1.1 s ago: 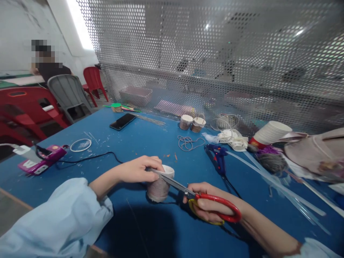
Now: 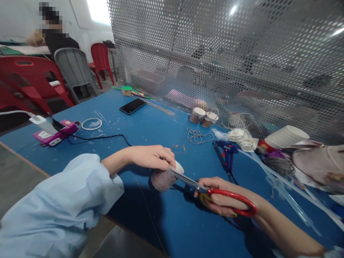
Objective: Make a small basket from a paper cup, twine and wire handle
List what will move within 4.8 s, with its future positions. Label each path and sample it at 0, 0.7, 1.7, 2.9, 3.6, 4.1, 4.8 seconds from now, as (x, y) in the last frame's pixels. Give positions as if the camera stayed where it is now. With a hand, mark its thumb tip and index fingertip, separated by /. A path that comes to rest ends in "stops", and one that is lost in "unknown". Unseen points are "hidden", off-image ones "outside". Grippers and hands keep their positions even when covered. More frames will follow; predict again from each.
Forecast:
twine-wrapped paper cup: (165, 177) (163, 178) (156, 180) (167, 159) (171, 144) (175, 149) (178, 150)
red and yellow scissors: (210, 193) (209, 194) (203, 189) (215, 192) (215, 171) (203, 165) (203, 181)
left hand: (169, 168)/(171, 177) (169, 169)/(173, 181) (167, 173)/(161, 185) (168, 153)/(166, 159) (171, 155)/(173, 149) (169, 145)/(172, 147) (171, 143)/(173, 147)
right hand: (210, 196)/(197, 198) (207, 197)/(196, 199) (203, 198)/(204, 198) (213, 200)/(199, 186) (210, 177)/(206, 162) (195, 166)/(191, 158) (202, 181)/(192, 182)

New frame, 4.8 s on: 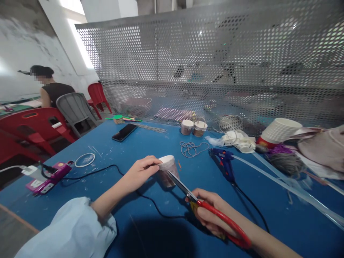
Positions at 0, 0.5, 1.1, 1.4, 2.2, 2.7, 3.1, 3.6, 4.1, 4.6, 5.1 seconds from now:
twine-wrapped paper cup: (168, 171) (169, 171) (171, 173) (171, 172) (172, 170) (172, 173) (170, 176) (170, 177) (168, 179) (163, 185) (160, 188)
left hand: (159, 166)/(163, 169) (157, 168)/(166, 167) (159, 169)/(167, 168) (161, 168)/(164, 169) (160, 171)/(163, 171) (161, 171)/(164, 174) (162, 171)/(167, 174) (162, 172)/(169, 173) (157, 171)/(170, 173) (159, 174)/(166, 181) (159, 178)/(166, 185)
right hand: (194, 205)/(191, 206) (193, 206)/(191, 207) (193, 206)/(193, 206) (190, 211)/(192, 208) (188, 215)/(189, 208) (190, 214)/(190, 208) (192, 213)/(193, 208) (191, 211)/(193, 207) (194, 216)/(196, 212) (196, 212)/(197, 210) (200, 212)/(198, 214)

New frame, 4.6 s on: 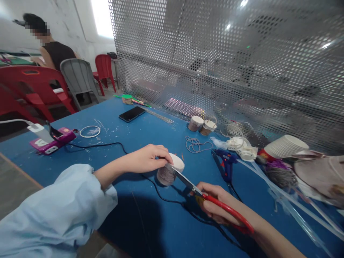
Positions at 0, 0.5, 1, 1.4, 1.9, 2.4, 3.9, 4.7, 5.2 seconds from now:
twine-wrapped paper cup: (169, 171) (165, 173) (163, 176) (163, 178) (163, 179) (165, 174) (178, 159) (179, 160) (177, 165)
red and yellow scissors: (205, 196) (205, 196) (204, 197) (203, 198) (203, 198) (202, 214) (194, 159) (199, 157) (193, 164)
left hand: (167, 160)/(173, 168) (167, 163)/(172, 172) (166, 168)/(171, 177) (166, 170)/(172, 180) (165, 171)/(172, 182) (166, 165)/(173, 175) (180, 171)/(180, 167) (170, 158)/(174, 157) (166, 157)/(172, 158)
right hand: (199, 200)/(195, 199) (203, 201)/(196, 202) (202, 201)/(197, 204) (198, 208)/(200, 206) (199, 207)/(202, 207) (196, 232)/(201, 217) (184, 160)/(189, 153) (189, 154)/(192, 152) (183, 164)/(185, 156)

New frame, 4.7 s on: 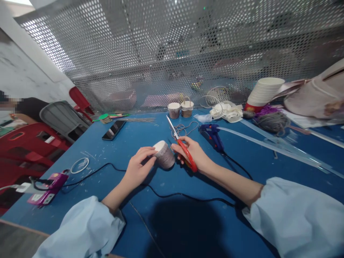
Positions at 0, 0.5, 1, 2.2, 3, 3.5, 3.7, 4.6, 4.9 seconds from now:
twine-wrapped paper cup: (164, 155) (162, 161) (161, 162) (155, 156) (155, 154) (156, 155) (156, 156) (157, 167) (156, 170)
red and yellow scissors: (181, 143) (176, 153) (176, 153) (184, 179) (185, 179) (185, 178) (184, 178) (186, 179) (187, 179)
left hand: (154, 157)/(158, 155) (150, 158)/(155, 157) (150, 155)/(154, 155) (146, 157)/(147, 159) (146, 159)/(145, 160) (145, 160)/(146, 161) (147, 160)/(147, 160) (150, 163)/(153, 162) (151, 166)/(155, 164)
right hand: (168, 146)/(175, 141) (164, 158)/(169, 148) (166, 157)/(169, 149) (178, 189)/(178, 184) (178, 191)/(178, 182) (179, 188)/(177, 181) (178, 190)/(177, 183) (182, 188)/(181, 184) (185, 191)/(186, 186)

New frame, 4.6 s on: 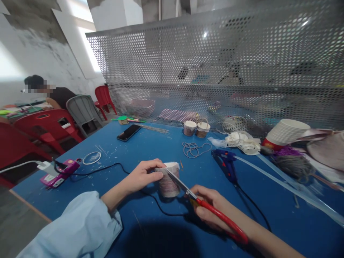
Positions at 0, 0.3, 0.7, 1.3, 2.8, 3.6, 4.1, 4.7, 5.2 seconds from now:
twine-wrapped paper cup: (169, 180) (168, 183) (166, 191) (161, 198) (155, 200) (156, 196) (159, 161) (168, 168) (172, 174)
red and yellow scissors: (198, 201) (199, 202) (204, 206) (208, 210) (207, 215) (209, 230) (215, 185) (202, 178) (210, 183)
left hand: (164, 174)/(166, 174) (163, 177)/(166, 177) (159, 183)/(168, 184) (161, 190)/(172, 196) (156, 197)/(162, 206) (154, 193)/(164, 203) (156, 160)/(159, 165) (165, 169)/(168, 172) (169, 174)/(170, 179)
right hand: (195, 210)/(190, 206) (198, 214)/(195, 209) (203, 216)/(198, 212) (206, 218)/(198, 217) (201, 231)/(204, 228) outside/(201, 237) (210, 188)/(210, 178) (200, 185)/(199, 180) (198, 191)/(195, 194)

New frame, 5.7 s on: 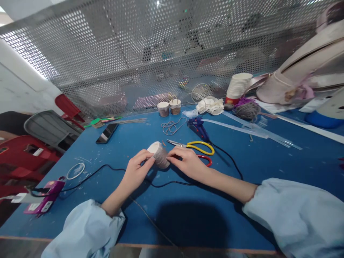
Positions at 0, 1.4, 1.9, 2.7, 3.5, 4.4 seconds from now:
twine-wrapped paper cup: (159, 156) (146, 149) stops
left hand: (154, 158)/(158, 161) (157, 173)/(159, 169) (155, 169)/(155, 172) (143, 206)/(147, 213) (209, 190)/(220, 188) (102, 150)/(103, 149)
right hand: (167, 157)/(168, 159) (214, 175)/(215, 174) (212, 188)/(214, 193) (208, 183)/(211, 191) (218, 187)/(217, 197) (205, 160)/(202, 165)

